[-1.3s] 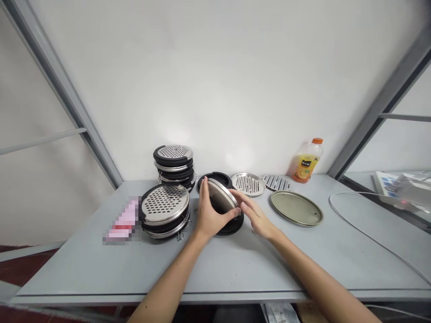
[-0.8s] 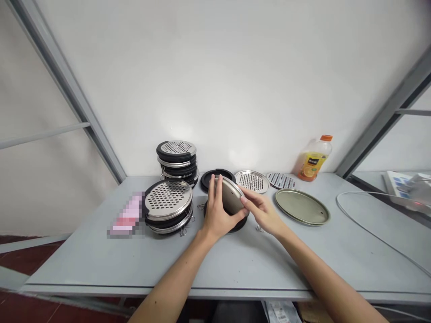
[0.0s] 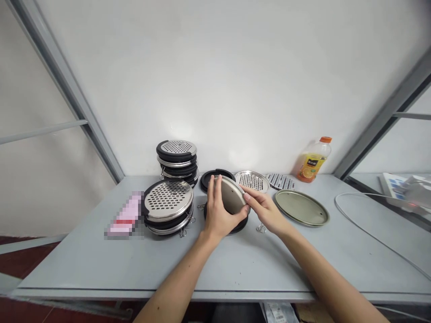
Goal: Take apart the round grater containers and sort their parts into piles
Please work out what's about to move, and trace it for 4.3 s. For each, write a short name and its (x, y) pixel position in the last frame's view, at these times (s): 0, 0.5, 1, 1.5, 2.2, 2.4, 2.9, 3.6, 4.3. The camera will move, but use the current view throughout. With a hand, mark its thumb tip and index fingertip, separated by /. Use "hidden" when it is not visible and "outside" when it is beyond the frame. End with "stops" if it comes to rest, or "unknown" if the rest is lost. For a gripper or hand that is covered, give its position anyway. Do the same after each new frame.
round metal base tray: (231, 197) (232, 197) (234, 195) (234, 197) (235, 198) (233, 198) (234, 197) (219, 192) (219, 193)
perforated steel lid with rim: (234, 184) (236, 184) (237, 183) (237, 184) (238, 186) (236, 186) (236, 185) (224, 182) (225, 185)
left hand: (244, 205)/(221, 176) (245, 204)/(221, 177) (246, 203)/(222, 176) (247, 206)/(223, 178) (250, 207)/(219, 175) (248, 206)/(217, 176) (248, 204)/(220, 176) (230, 191)/(200, 175) (230, 194)/(202, 177)
right hand: (244, 194)/(235, 184) (246, 192)/(236, 185) (248, 189)/(238, 182) (250, 191)/(238, 185) (246, 194)/(236, 187) (245, 194)/(235, 188) (244, 191)/(235, 187) (238, 200)/(227, 191) (237, 199)/(227, 192)

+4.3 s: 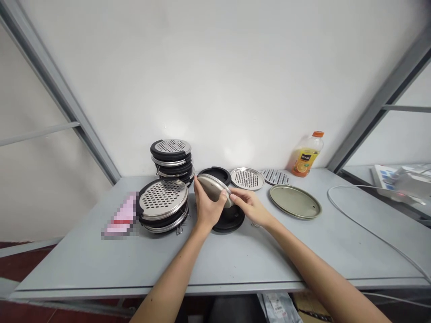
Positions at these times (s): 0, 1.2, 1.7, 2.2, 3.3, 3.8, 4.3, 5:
round metal base tray: (213, 190) (216, 190) (217, 191) (217, 190) (212, 195) hidden hidden (216, 204)
perforated steel lid with rim: (218, 182) (222, 181) (222, 182) (222, 182) (215, 191) (225, 189) (249, 176) (254, 171)
right hand: (230, 196)/(221, 189) (230, 191)/(219, 192) (231, 191)/(221, 190) (230, 193)/(221, 195) (224, 202)/(213, 191) (235, 189)/(225, 191) (269, 172)/(260, 179) (269, 169)/(273, 163)

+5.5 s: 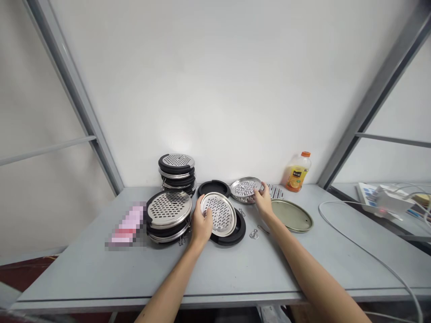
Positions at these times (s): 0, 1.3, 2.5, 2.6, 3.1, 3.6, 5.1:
flat perforated grater disc: (218, 214) (219, 214) (220, 215) (220, 215) (218, 211) (227, 212) (224, 214)
left hand: (209, 208)/(205, 195) (207, 209)/(204, 196) (208, 211)/(204, 196) (208, 211)/(205, 197) (204, 208)/(200, 197) (223, 217)/(215, 197) (219, 227)/(218, 215)
right hand: (254, 188)/(260, 181) (252, 198)/(250, 195) (249, 200)/(250, 200) (249, 200)/(249, 200) (238, 201)/(231, 193) (237, 200)/(234, 197) (242, 211)/(243, 210)

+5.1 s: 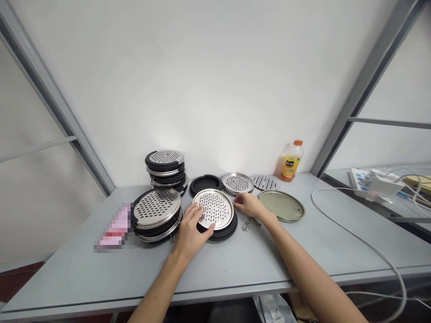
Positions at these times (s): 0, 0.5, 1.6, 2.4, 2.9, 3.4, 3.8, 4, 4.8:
round metal base tray: (213, 210) (214, 215) (222, 213) (223, 214) (223, 215) stops
flat perforated grater disc: (213, 209) (214, 214) (222, 212) (223, 213) stops
left hand: (208, 223)/(207, 211) (205, 225)/(210, 210) (228, 234)/(221, 201) (227, 236)/(222, 205) (227, 236)/(222, 206) (227, 236)/(221, 205) (227, 236)/(222, 205) (226, 236)/(221, 205) (228, 237)/(226, 211)
right hand: (234, 204)/(235, 203) (236, 202)/(233, 202) (228, 195)/(224, 196) (228, 195)/(225, 198) (227, 196)/(225, 199) (228, 195)/(226, 198) (232, 190)/(229, 192) (238, 192)/(237, 194) (227, 199)/(226, 201)

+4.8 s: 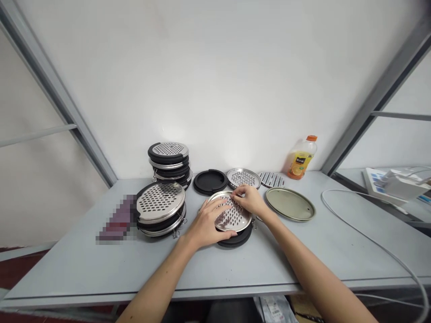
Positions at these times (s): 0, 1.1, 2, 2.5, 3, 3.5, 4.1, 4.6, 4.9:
flat perforated grater disc: (230, 213) (228, 210) (230, 200) (236, 189) (229, 192) (225, 194) (219, 191) (221, 194) (226, 184)
right hand: (233, 195)/(232, 197) (231, 193)/(230, 195) (235, 185)/(234, 187) (245, 179)/(243, 177) (240, 181)/(237, 179) (237, 184)/(234, 181) (240, 187)/(236, 178) (239, 190)/(235, 189) (244, 187)/(241, 187)

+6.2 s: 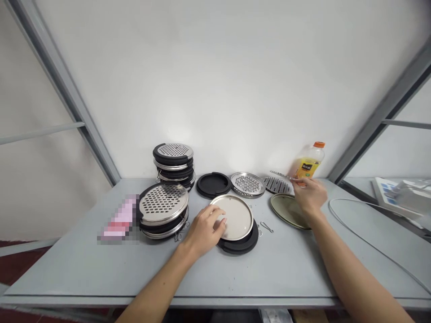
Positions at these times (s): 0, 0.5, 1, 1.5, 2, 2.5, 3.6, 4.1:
round metal base tray: (232, 218) (232, 218) (232, 218) (232, 218) (232, 218) (231, 217) (231, 205) (231, 208)
flat perforated grater disc: (283, 176) (275, 181) (278, 182) stops
left hand: (222, 220)/(227, 215) (222, 219)/(226, 217) (222, 218)/(226, 217) (221, 218)/(225, 216) (221, 218)/(225, 216) (234, 244)/(229, 208) (221, 214)/(226, 210) (218, 212)/(219, 208)
right hand: (293, 179)/(293, 181) (285, 184)/(282, 186) (283, 187)/(290, 181) (287, 190)/(289, 185) (286, 191)/(285, 190) (261, 203)/(249, 193) (249, 204)/(244, 189) (254, 203)/(248, 201)

